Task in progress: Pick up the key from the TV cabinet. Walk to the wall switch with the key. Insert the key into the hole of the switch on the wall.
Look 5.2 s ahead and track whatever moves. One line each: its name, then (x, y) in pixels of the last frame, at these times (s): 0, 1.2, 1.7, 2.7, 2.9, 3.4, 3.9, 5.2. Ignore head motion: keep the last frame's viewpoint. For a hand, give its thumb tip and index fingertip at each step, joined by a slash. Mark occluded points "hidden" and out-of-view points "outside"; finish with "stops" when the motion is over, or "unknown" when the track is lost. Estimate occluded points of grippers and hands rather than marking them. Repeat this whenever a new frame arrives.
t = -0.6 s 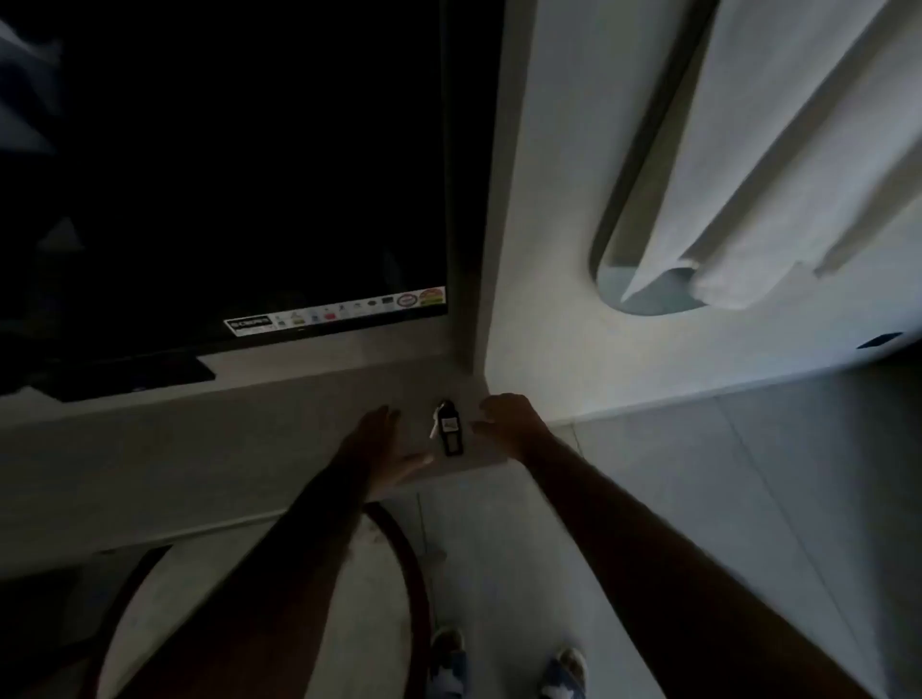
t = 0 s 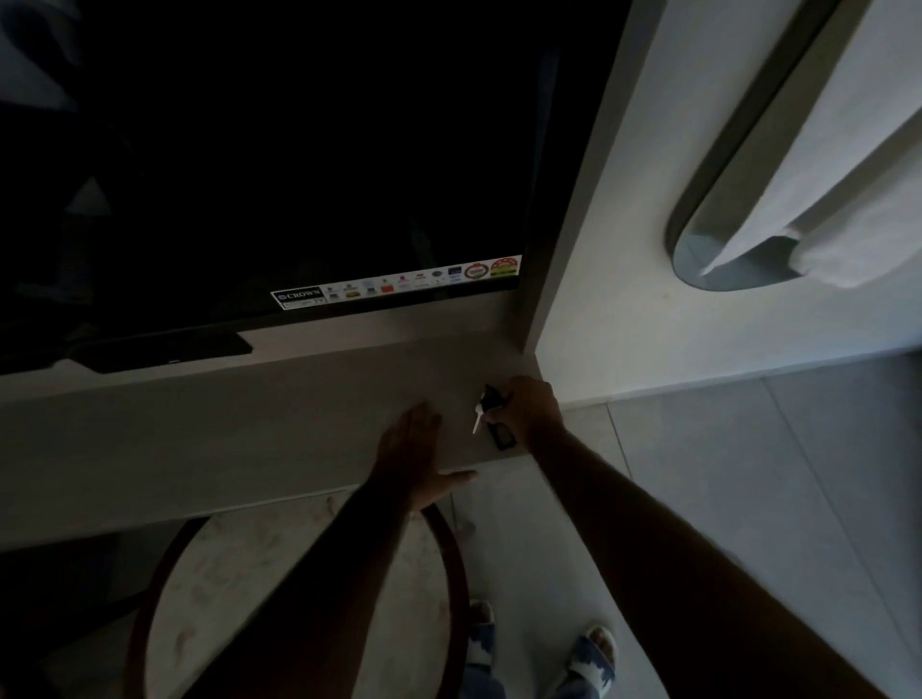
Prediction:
key with black tag: (496, 415) outside hidden hidden hidden hidden hidden outside
left hand: (474, 470)/(438, 407) outside unknown
right hand: (484, 421)/(503, 402) outside unknown

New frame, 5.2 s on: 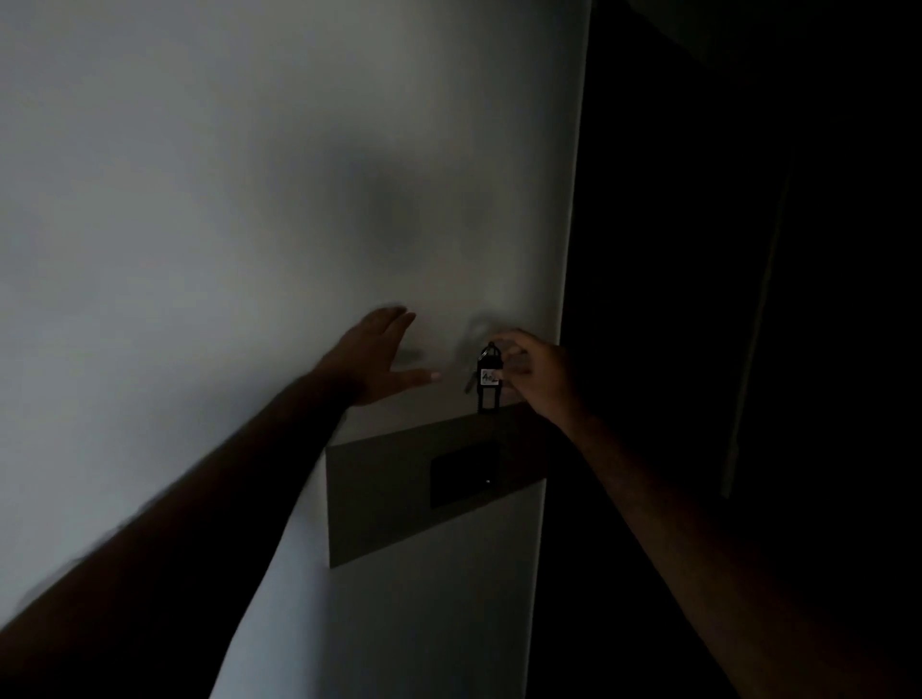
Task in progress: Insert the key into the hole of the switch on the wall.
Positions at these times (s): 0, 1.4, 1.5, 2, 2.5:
key with black tag: (488, 378) (491, 409) (493, 417) (486, 437) (481, 437)
left hand: (435, 375)/(407, 311) (461, 384)/(409, 330) (463, 384)/(415, 332) stops
right hand: (499, 377)/(491, 342) (498, 406)/(489, 384) (497, 415)/(490, 393) (489, 437)/(483, 414) (485, 436)/(477, 415)

